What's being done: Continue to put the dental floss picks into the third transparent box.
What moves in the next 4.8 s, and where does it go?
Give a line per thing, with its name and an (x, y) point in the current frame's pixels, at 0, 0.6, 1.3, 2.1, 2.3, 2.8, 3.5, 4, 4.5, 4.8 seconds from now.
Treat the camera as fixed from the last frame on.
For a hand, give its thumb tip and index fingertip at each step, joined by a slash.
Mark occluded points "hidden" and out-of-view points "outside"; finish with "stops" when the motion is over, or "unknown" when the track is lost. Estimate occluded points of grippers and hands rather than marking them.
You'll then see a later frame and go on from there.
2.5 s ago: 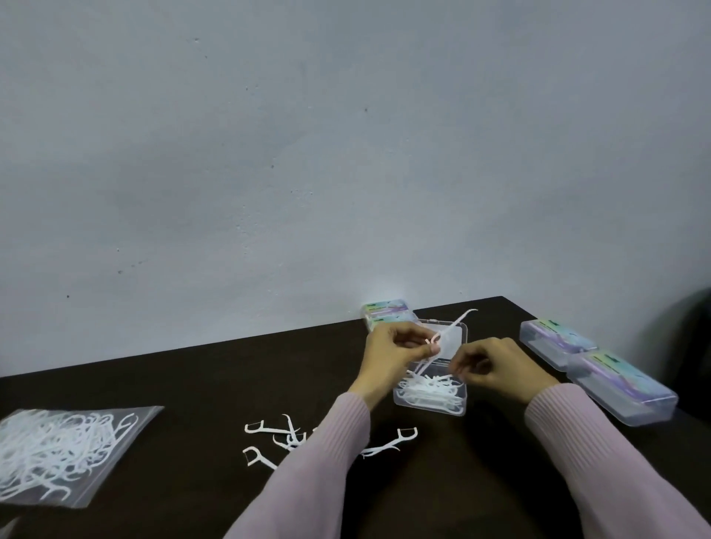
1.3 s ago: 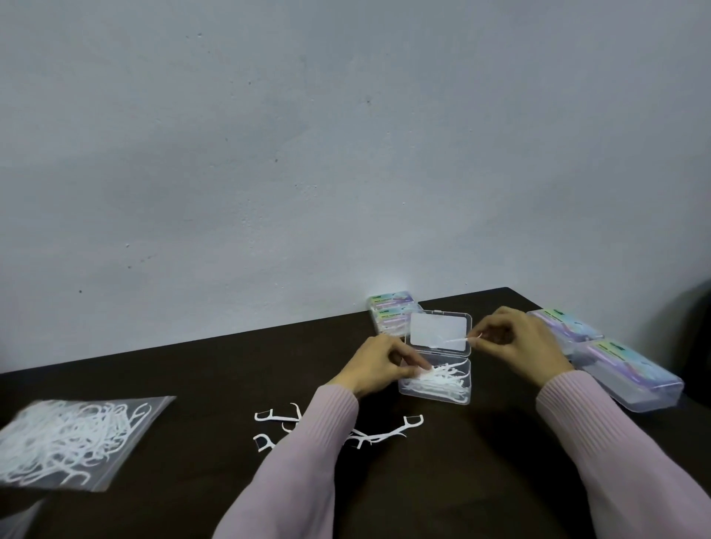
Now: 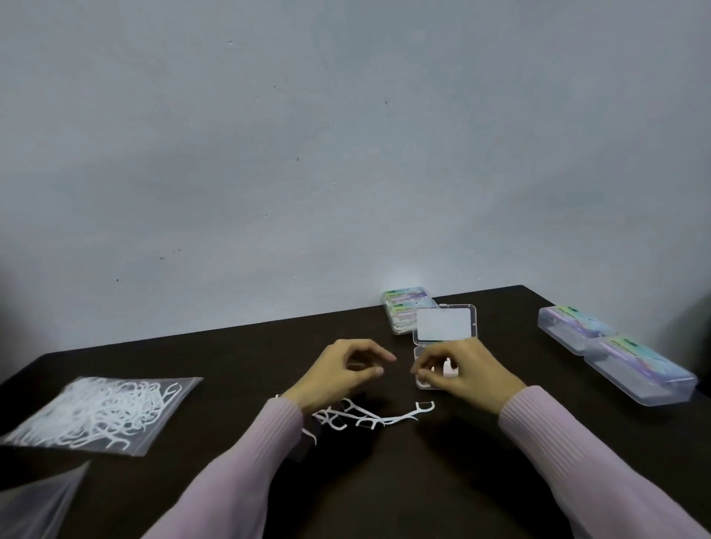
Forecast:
small bunch of white floss picks: (358, 417) (327, 415) (337, 425) (351, 424) (349, 421) (329, 410) (317, 361) (418, 332) (445, 369) hidden
small bunch of white floss picks: hidden hidden hidden hidden hidden (360, 427) (383, 387) (437, 360) (453, 374) hidden
left hand: (381, 369)/(394, 361) (284, 423)/(290, 393) (327, 430)/(340, 398) (340, 420)/(340, 409) (331, 404)/(332, 397) (315, 400)/(319, 401) (317, 373)/(322, 364) (414, 339)/(418, 331) (441, 349)/(440, 334) (365, 358)/(370, 354)
right hand: (414, 371)/(408, 370) (381, 400)/(381, 398) (360, 422)/(357, 400) (368, 424)/(368, 409) (374, 427)/(376, 420) (371, 419)/(371, 411) (386, 387)/(389, 387) (447, 357)/(443, 346) (473, 357)/(467, 349) (460, 366)/(452, 360)

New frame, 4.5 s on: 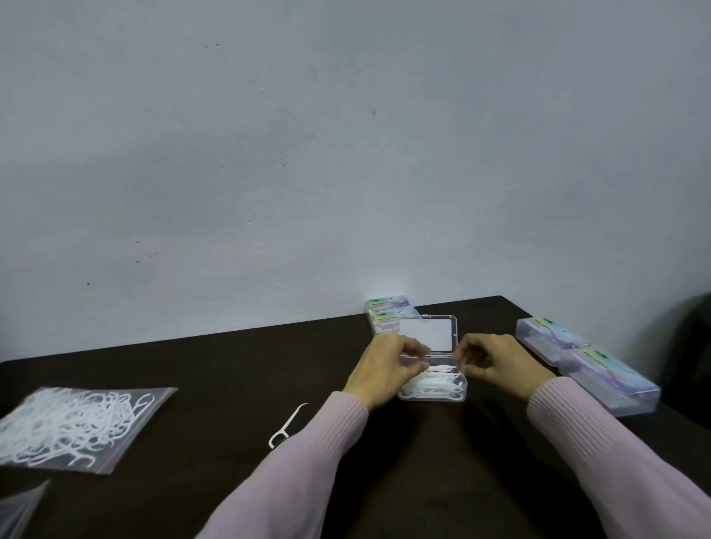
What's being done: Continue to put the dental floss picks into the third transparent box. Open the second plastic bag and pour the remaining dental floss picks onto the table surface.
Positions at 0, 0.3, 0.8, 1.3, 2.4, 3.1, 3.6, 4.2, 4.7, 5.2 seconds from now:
clear zip bag of floss picks: (76, 428) (76, 428) (76, 428) (76, 428) (76, 428) (76, 428) (85, 421) (231, 377) (251, 377) (259, 384)
single white floss pick: (287, 426) (287, 426) (296, 421) (406, 354) hidden hidden hidden hidden hidden hidden
left hand: (427, 359)/(426, 344) (353, 367)/(357, 363) (298, 406)/(302, 413) (395, 345)/(396, 345) (372, 377)/(389, 355) (174, 398)/(159, 379) (164, 391)/(170, 385) (278, 353)/(280, 356) (298, 371)/(299, 372) (316, 393)/(309, 383)
right hand: (458, 366)/(453, 359) (445, 375)/(438, 369) (432, 362)/(426, 357) (446, 370)/(435, 358) (427, 366)/(413, 358) (249, 406)/(242, 406) (263, 407)/(252, 408) (274, 383)/(274, 367) (299, 369)/(303, 383) (314, 373)/(308, 398)

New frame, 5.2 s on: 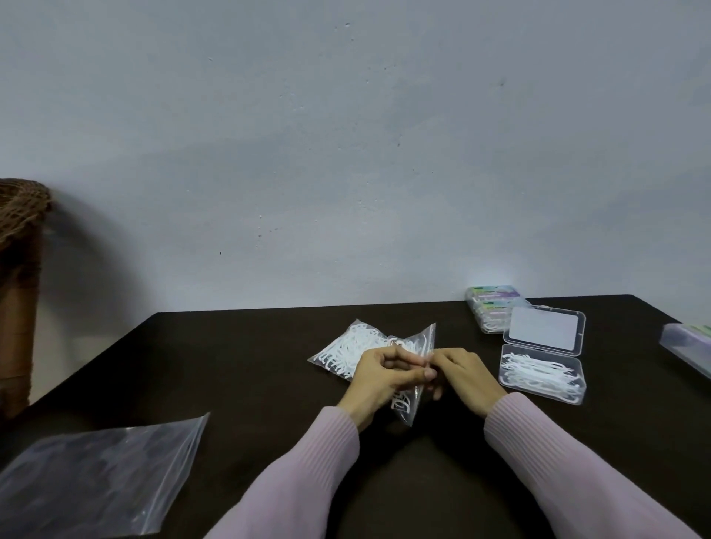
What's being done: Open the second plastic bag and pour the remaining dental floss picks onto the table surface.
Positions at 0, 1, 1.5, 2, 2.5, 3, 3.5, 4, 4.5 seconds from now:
clear zip bag of floss picks: (374, 358) (372, 358) (373, 358) (377, 354) (394, 359) (403, 369) (409, 369) (398, 352) (393, 355)
left hand: (432, 375)/(425, 364) (419, 348)/(411, 370) (423, 355)/(413, 368) (391, 333)/(383, 357) (412, 330)/(392, 353) (413, 352)/(411, 335) (412, 427)/(399, 337) (396, 360)/(381, 313) (389, 357)/(373, 316)
right hand: (428, 354)/(422, 378) (415, 355)/(410, 377) (416, 354)/(416, 363) (438, 351)/(445, 368) (457, 353)/(458, 345) (444, 357)/(433, 328) (453, 340)/(417, 330) (419, 367)/(413, 347) (426, 362)/(434, 363)

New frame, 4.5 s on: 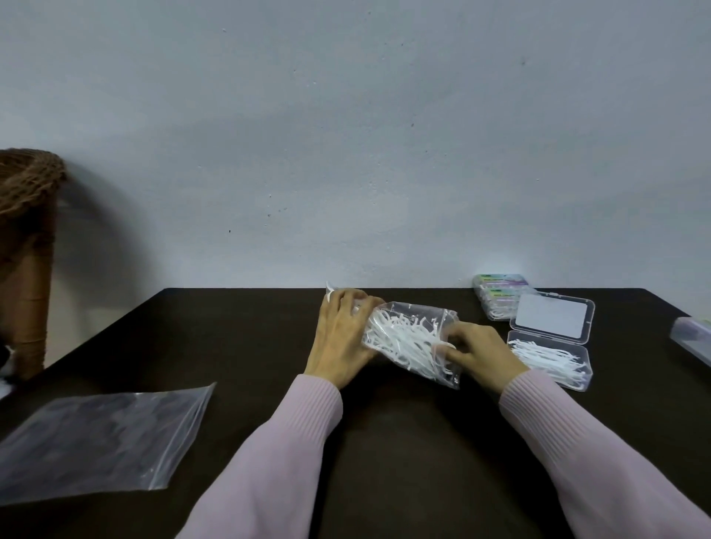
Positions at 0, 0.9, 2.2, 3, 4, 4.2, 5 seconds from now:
clear zip bag of floss picks: (398, 336) (361, 311) (376, 314) (333, 295) (336, 288) (332, 281) (396, 317)
tangled pile of white floss picks: hidden (424, 352) (439, 363) (429, 365) (435, 367) stops
left hand: (394, 337)/(380, 296) (332, 323)/(340, 281) (363, 324)/(356, 282) (321, 310)/(309, 273) (324, 305)/(310, 268) (319, 299)/(298, 268) (378, 328)/(381, 283)
right hand: (431, 343)/(439, 345) (430, 351)/(433, 351) (426, 337)/(425, 325) (447, 352)/(437, 339) (437, 341)/(434, 343) (444, 347)/(432, 337) (415, 342)/(418, 323)

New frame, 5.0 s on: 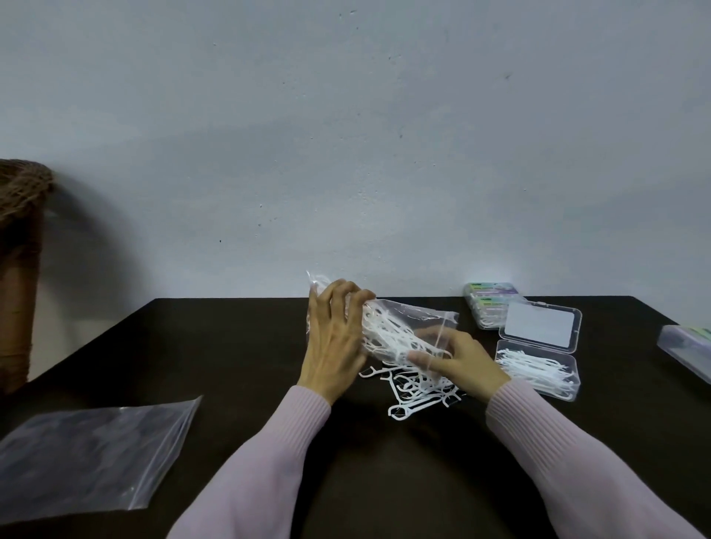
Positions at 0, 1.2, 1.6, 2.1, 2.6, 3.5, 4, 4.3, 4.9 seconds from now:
clear zip bag of floss picks: (384, 328) (335, 310) (318, 303) (344, 311) (384, 327) (336, 311) (326, 305) (330, 297) (362, 312)
left hand: (366, 339)/(368, 294) (309, 327)/(306, 283) (298, 321)/(286, 282) (328, 326)/(315, 287) (377, 328)/(367, 290) (309, 327)/(313, 282) (298, 326)/(297, 278) (313, 322)/(298, 279) (357, 334)/(336, 288)
right hand: (402, 353)/(406, 334) (426, 347)/(427, 353) (432, 354)/(427, 344) (419, 325)/(404, 320) (403, 361)/(405, 351) (429, 359)/(428, 353) (429, 372)/(428, 352) (422, 352)/(419, 340) (420, 331)/(411, 329)

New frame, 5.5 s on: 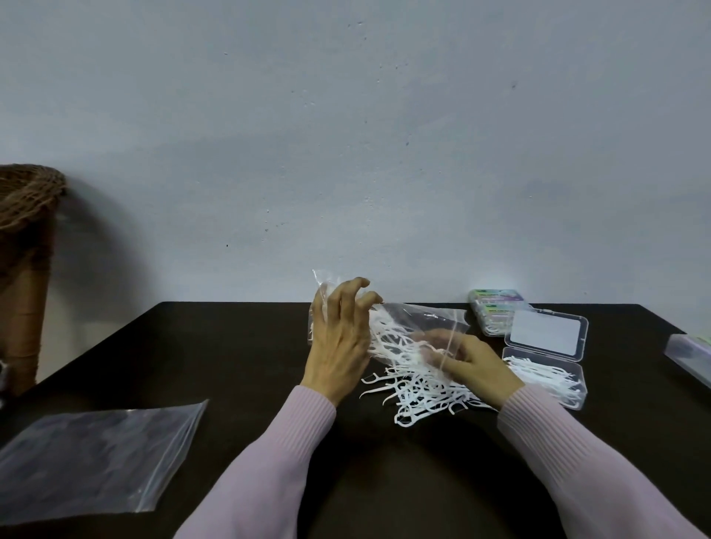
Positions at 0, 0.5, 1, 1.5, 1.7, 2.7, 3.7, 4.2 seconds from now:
clear zip bag of floss picks: (391, 331) (393, 340) (363, 324) (359, 319) (384, 330) (402, 345) (350, 314) (355, 303)
left hand: (358, 336)/(372, 295) (355, 335)/(376, 297) (311, 333)/(335, 286) (325, 332)/(330, 284) (363, 343)/(356, 291) (367, 349)/(381, 292) (313, 330)/(314, 279) (322, 322)/(307, 289)
right hand: (415, 349)/(408, 340) (407, 375)/(413, 369) (425, 358)/(432, 365) (426, 347)/(419, 343) (416, 349)/(409, 322) (400, 380)/(406, 353) (433, 363)/(430, 354) (434, 352)/(432, 344)

